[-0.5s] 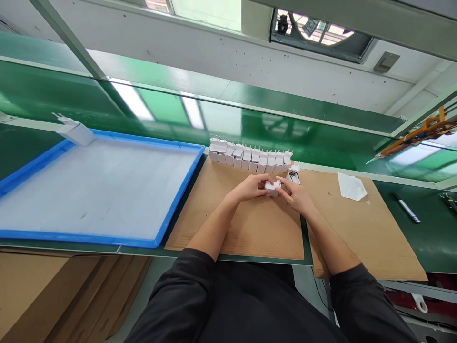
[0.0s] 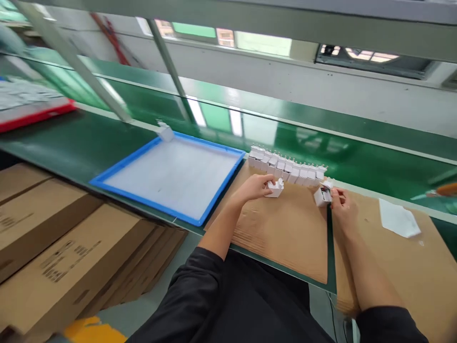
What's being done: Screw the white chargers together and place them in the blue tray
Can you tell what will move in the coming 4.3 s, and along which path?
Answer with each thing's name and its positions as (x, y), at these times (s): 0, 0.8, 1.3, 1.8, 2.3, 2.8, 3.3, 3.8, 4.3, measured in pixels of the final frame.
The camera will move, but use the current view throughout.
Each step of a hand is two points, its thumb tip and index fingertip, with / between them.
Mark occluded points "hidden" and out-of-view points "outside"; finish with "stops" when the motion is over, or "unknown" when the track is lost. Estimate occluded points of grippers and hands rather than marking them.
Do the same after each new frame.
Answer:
white charger: (276, 189) (173, 143) (173, 134) (173, 135) (192, 141) stops
white charger: (323, 195) (324, 195) (324, 195) (324, 195) (324, 195) (328, 197) (325, 203) (331, 197) (341, 201)
orange and silver pneumatic dispenser tool: (444, 191) (444, 191) (444, 191) (444, 191) (444, 191) (444, 191) (444, 191) outside outside
left hand: (271, 191)/(273, 186) (175, 146)/(172, 142) (174, 135)/(172, 132) (179, 139)/(172, 127) (279, 172)/(280, 165) (329, 208)/(327, 186) (326, 213)/(326, 199) (329, 204)/(333, 190) (341, 209)/(348, 193)
right hand: (335, 190)/(333, 191) (205, 221)/(201, 206) (205, 222)/(201, 212) (205, 226)/(201, 214) (262, 203)/(257, 202) (339, 201)/(337, 189) (393, 194)/(398, 190) (432, 186)/(446, 175) (428, 211)/(422, 182)

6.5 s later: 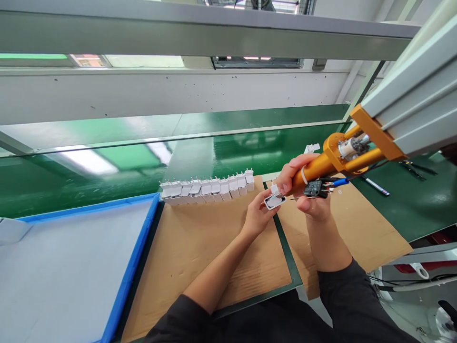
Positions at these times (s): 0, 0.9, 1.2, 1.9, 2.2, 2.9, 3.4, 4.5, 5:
white charger: (274, 200) (277, 199) (278, 200) (274, 196) (268, 207) (269, 213) stops
white charger: (311, 150) (311, 150) (311, 150) (311, 150) (311, 150) (293, 172) (280, 188) (246, 240) (248, 230)
orange and silver pneumatic dispenser tool: (348, 151) (345, 151) (345, 151) (343, 149) (347, 146) (346, 152) (339, 142) (335, 140) (333, 143)
left hand: (280, 206)/(275, 192) (279, 205)/(278, 190) (280, 206)/(278, 192) (278, 203)/(275, 189) (269, 218)/(271, 203) (257, 164)/(253, 152) (255, 185)/(263, 177) (257, 239)/(248, 221) (261, 226)/(246, 215)
right hand: (298, 205)/(290, 167) (296, 205)/(287, 167) (297, 203)/(292, 167) (298, 206)/(292, 167) (304, 191)/(302, 165) (320, 188)/(312, 163) (310, 187)/(302, 160) (301, 189)/(293, 153) (298, 191)/(291, 158)

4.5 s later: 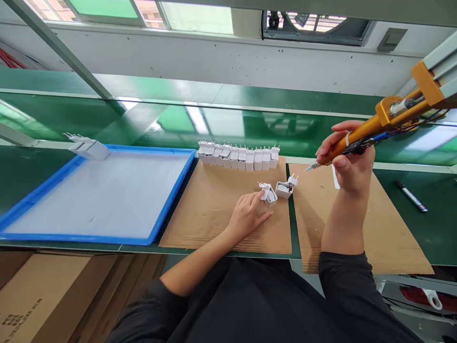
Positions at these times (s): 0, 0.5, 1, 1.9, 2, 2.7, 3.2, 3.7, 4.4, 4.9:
white charger: (268, 194) (269, 192) (293, 184) (311, 172) (302, 172) (281, 171) (324, 164) (333, 165) (331, 166) (306, 179)
orange and silver pneumatic dispenser tool: (393, 111) (391, 111) (408, 127) (389, 135) (391, 131) (405, 126) (396, 128) (390, 128) (391, 128) (404, 131)
left hand: (270, 211)/(265, 193) (275, 203)/(264, 189) (274, 195)/(272, 180) (286, 187)/(287, 173) (286, 187)/(288, 173) (283, 189)/(284, 174) (283, 190)/(283, 173) (284, 189)/(283, 172) (283, 189)/(283, 173) (292, 193)/(288, 177)
right hand: (334, 162)/(334, 129) (331, 160)/(331, 131) (326, 189)/(332, 143) (321, 177)/(331, 143) (323, 176)/(332, 143) (326, 178)/(333, 140) (325, 179)/(320, 139) (325, 182)/(326, 143) (324, 182)/(324, 139) (329, 190)/(319, 149)

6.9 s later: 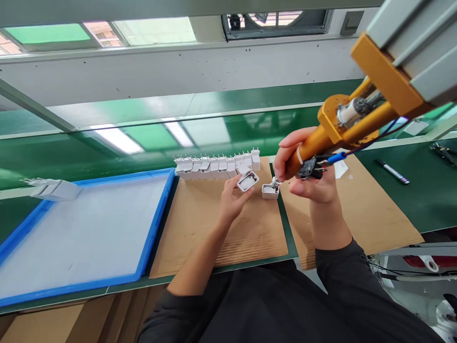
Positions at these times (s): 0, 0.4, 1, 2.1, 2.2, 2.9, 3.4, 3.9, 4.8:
white charger: (270, 191) (270, 191) (270, 191) (270, 191) (270, 191) (269, 191) (264, 192) (263, 194) (262, 197)
white charger: (247, 180) (233, 191) (233, 191) (230, 192) (227, 193) (231, 194) (232, 194) (228, 191) (228, 191)
orange and silver pneumatic dispenser tool: hidden hidden (330, 96) (302, 101) stops
left hand: (253, 189)/(245, 175) (238, 197)/(233, 183) (236, 196)/(237, 183) (233, 197)/(234, 194) (234, 198)/(234, 195) (235, 198)/(235, 195) (234, 197)/(235, 194) (257, 204)/(254, 196) (262, 200)/(259, 195)
right hand: (287, 191)/(279, 145) (297, 151)/(301, 122) (305, 145)/(338, 118) (231, 195)/(234, 188) (234, 199)/(237, 186) (271, 184)/(274, 183) (269, 193)/(268, 193) (268, 197)/(266, 197) (266, 199)/(265, 199)

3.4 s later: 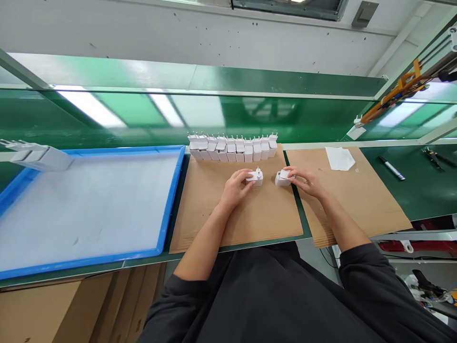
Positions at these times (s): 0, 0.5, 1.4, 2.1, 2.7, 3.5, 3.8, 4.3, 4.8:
white charger: (283, 178) (282, 180) (281, 182) (266, 189) (260, 184) (255, 183) (243, 173) (80, 154) (82, 147)
white charger: (256, 177) (253, 174) (253, 174) (255, 177) (254, 175) (251, 174) (237, 163) (58, 151) (65, 145)
left hand: (253, 181)/(253, 178) (277, 189)/(275, 181) (280, 185)/(277, 181) (255, 189)/(256, 173) (257, 193)/(255, 179) (258, 193)/(257, 178) (245, 182)/(240, 165) (99, 162)/(46, 150) (97, 151)/(54, 148)
right hand: (291, 180)/(288, 179) (289, 183)/(285, 183) (287, 185)/(285, 185) (269, 195)/(267, 181) (263, 191)/(265, 173) (262, 191)/(261, 178) (264, 185)/(268, 163) (201, 225)/(181, 210) (183, 236)/(163, 222)

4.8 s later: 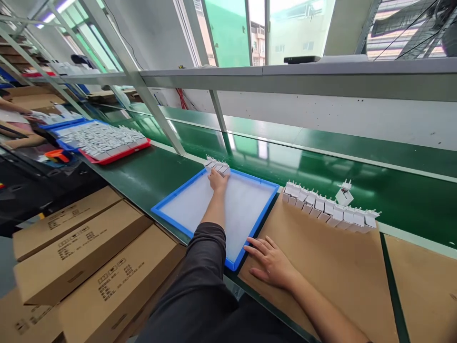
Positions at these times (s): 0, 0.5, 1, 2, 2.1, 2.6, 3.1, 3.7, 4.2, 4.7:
white charger: (344, 195) (344, 195) (318, 187) (373, 263) (380, 267) (363, 266) (365, 260) (374, 261) (422, 282) (428, 285)
left hand: (229, 175)/(216, 168) (228, 177)/(207, 167) (229, 175)/(208, 166) (355, 231)/(359, 226) (378, 259)/(384, 248) (365, 281)/(355, 259) (364, 271)/(363, 251) (369, 270)/(371, 250) (416, 292)/(419, 269) (415, 293)/(423, 269)
right hand: (251, 273)/(244, 249) (258, 268)/(254, 240) (314, 190)/(326, 175) (371, 279)/(391, 249) (375, 284)/(383, 253) (378, 294)/(374, 260) outside outside outside outside

